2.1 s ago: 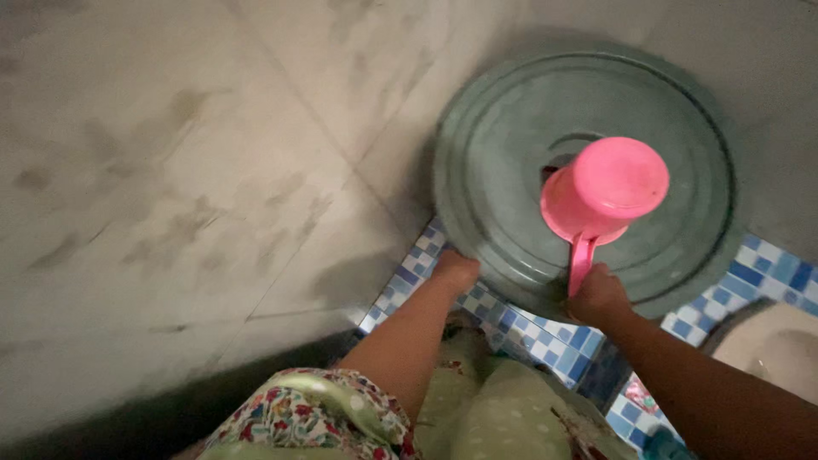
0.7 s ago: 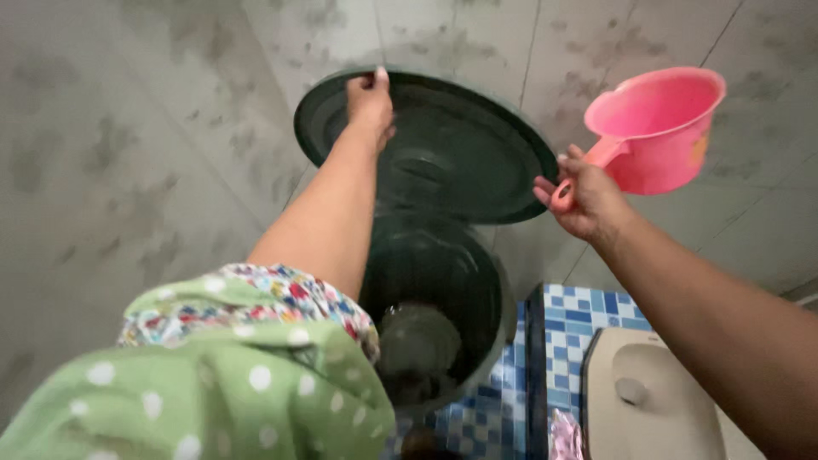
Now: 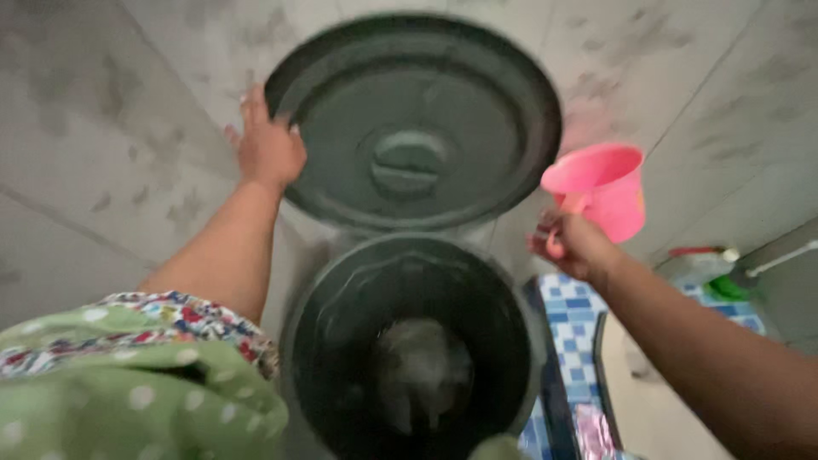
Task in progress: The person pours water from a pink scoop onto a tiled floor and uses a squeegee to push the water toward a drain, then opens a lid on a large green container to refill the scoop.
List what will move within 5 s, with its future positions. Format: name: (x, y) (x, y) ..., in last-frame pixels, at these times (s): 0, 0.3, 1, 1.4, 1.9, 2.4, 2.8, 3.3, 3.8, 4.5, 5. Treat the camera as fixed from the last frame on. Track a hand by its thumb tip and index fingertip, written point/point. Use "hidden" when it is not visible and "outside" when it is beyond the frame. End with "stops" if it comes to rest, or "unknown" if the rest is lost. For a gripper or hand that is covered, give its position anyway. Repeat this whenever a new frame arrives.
round dark green lid: (409, 128) (397, 121) (387, 142) (441, 207) (519, 314) (516, 344) (516, 344) hidden hidden hidden hidden
pink plastic scoop: (598, 192) (582, 189) (572, 197) (599, 196) (620, 217) (583, 227) (550, 291) (499, 368) (476, 361) (462, 313) (419, 389)
large green bucket: (413, 351) (413, 351) (413, 351) (418, 342) (416, 347) (427, 352) (430, 359) stops
left hand: (307, 123)/(290, 107) (264, 83)/(255, 68) (267, 155)/(238, 132) (345, 420)/(313, 421) outside outside outside outside (409, 409)/(404, 404) (414, 368)/(408, 364) (384, 359)/(378, 364)
right hand: (548, 216)/(545, 221) (526, 207)/(523, 211) (514, 218)/(511, 216) (529, 212)/(526, 206) (555, 215)/(547, 220) (553, 253)/(541, 256) (561, 347)/(551, 351) (538, 416)/(543, 416) (494, 398)/(498, 390) (489, 348)/(484, 339) (448, 391)/(449, 394)

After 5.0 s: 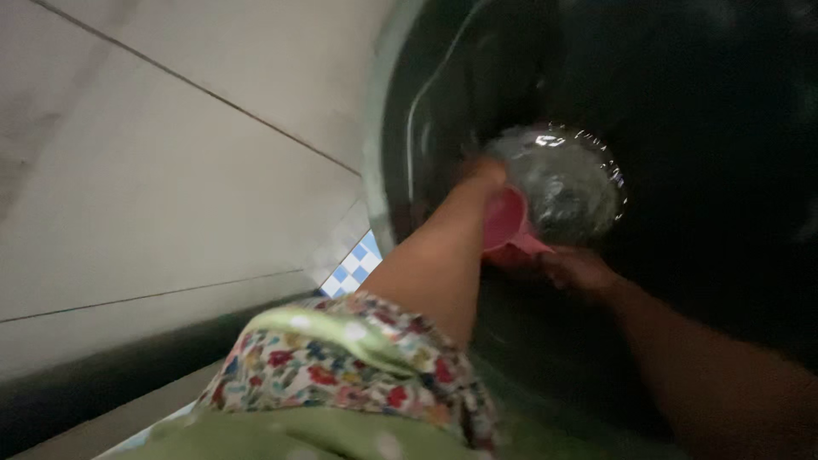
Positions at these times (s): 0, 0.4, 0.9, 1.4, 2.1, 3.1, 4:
pink plastic scoop: (506, 224) (447, 123) (291, 347) outside outside outside (330, 359)
left hand: (497, 157)/(481, 160) (446, 139)/(390, 109) (107, 449)/(212, 415) outside outside outside outside
right hand: (541, 252)/(534, 256) (525, 214)/(520, 217) (509, 455)/(495, 435) outside outside outside outside/(426, 416)

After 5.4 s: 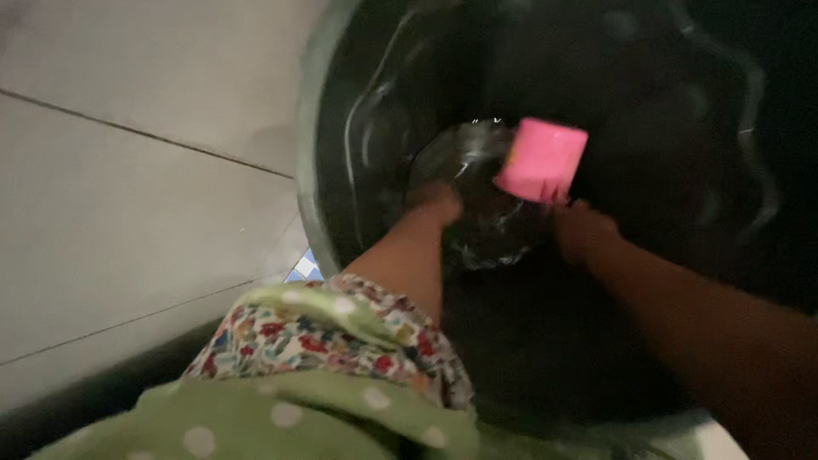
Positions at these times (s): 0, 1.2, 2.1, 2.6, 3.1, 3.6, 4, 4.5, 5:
pink plastic scoop: (543, 162) (387, 155) outside outside outside outside outside outside outside
left hand: (457, 201)/(451, 196) (368, 209)/(357, 170) outside outside outside outside outside outside outside
right hand: (561, 228)/(553, 190) (497, 244)/(486, 248) outside outside outside outside outside outside outside

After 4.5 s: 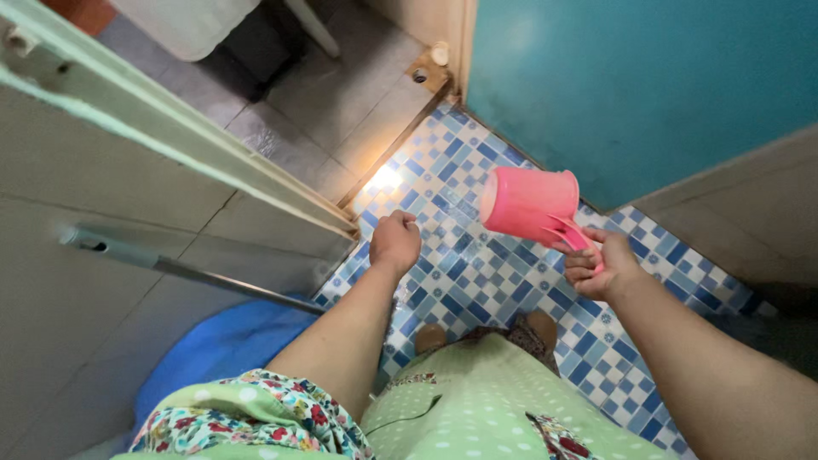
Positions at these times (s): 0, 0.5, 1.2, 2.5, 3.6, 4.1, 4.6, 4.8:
pink plastic scoop: (532, 207) (519, 238) (429, 312) (321, 446) hidden hidden hidden hidden
long-handled floor squeegee: (224, 281) (224, 281) (224, 281) (224, 281) (509, 146) (570, 174) (526, 150) (512, 151)
left hand: (410, 224)/(411, 220) (400, 239)/(395, 233) (402, 306)/(353, 305) (333, 441)/(346, 450) (504, 193)/(501, 175) (580, 185)/(579, 176) (495, 176)/(490, 169) (460, 164)/(455, 160)
right hand: (584, 230)/(554, 245) (570, 262)/(552, 276) (497, 323)/(494, 321) (435, 314)/(431, 302) (481, 197)/(472, 179) (632, 167)/(617, 168) (570, 172)/(564, 171) (564, 185)/(558, 179)

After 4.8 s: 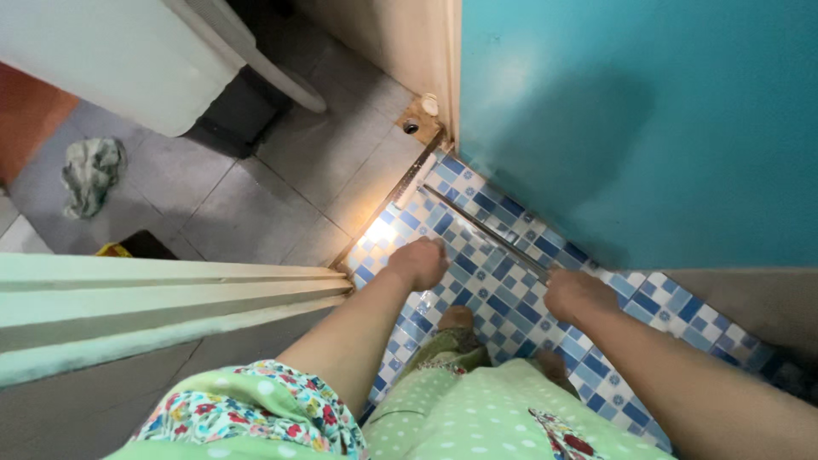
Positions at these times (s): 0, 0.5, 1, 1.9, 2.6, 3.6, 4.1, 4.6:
long-handled floor squeegee: (501, 241) (594, 300) outside (460, 359) outside outside outside (672, 418)
left hand: (446, 261)/(441, 251) (518, 294)/(510, 275) (634, 362)/(622, 345) (402, 359)/(397, 346) (585, 398)/(578, 380) (459, 379)/(451, 368) (599, 416)/(587, 403) (574, 374)/(564, 348)
right hand: (557, 288)/(552, 273) (630, 337)/(634, 332) outside (523, 374)/(529, 372) outside outside outside (698, 429)/(715, 441)

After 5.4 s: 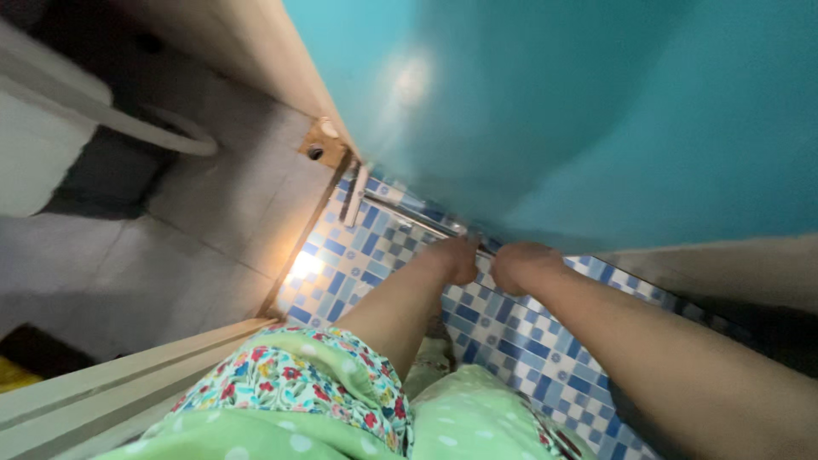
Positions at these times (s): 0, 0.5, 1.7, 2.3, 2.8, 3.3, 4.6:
long-handled floor squeegee: (450, 235) (598, 362) outside (592, 360) (504, 240) (501, 231) (515, 259)
turquoise door: (562, 109) (562, 109) (383, 209) (204, 175) stops
left hand: (468, 263)/(475, 233) (606, 396)/(616, 363) (506, 290)/(491, 277) (498, 370)/(486, 351) (513, 255)/(510, 216) (537, 269)/(537, 233) (547, 287)/(535, 274)
right hand: (507, 274)/(514, 278) (672, 430)/(666, 421) outside (665, 416)/(665, 407) (558, 270)/(561, 265) (568, 264)/(564, 262) (575, 298)/(573, 300)

